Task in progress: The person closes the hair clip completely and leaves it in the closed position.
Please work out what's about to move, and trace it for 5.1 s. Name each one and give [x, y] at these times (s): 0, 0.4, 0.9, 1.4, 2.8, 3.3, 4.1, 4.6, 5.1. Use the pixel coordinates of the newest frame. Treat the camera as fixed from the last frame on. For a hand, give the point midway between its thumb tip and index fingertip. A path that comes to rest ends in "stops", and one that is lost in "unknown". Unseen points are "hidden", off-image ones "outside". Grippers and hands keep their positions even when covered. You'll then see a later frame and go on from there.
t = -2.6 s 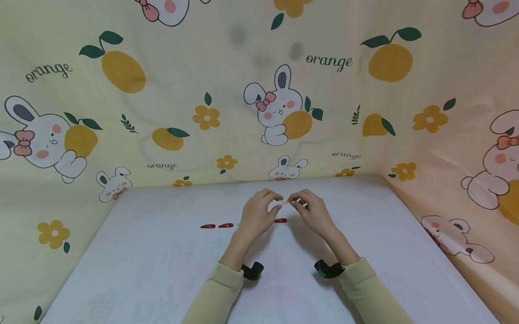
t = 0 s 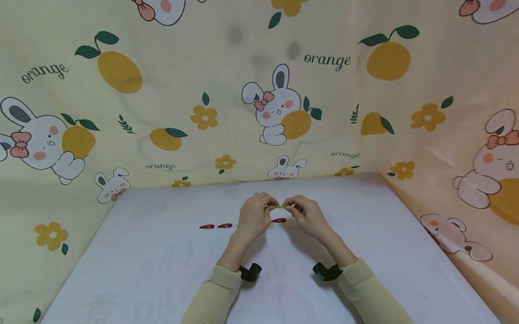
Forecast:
yellow snap hair clip: [281, 207] [280, 207] [282, 205] [283, 203] [290, 202] [294, 206] [297, 214] stops
left hand: [279, 206] [279, 207] [280, 204] [284, 203] [289, 203] [292, 207] [295, 214] stops
right hand: [289, 207] [289, 208] [290, 206] [293, 202] [299, 202] [302, 207] [306, 214] [305, 218] [305, 218]

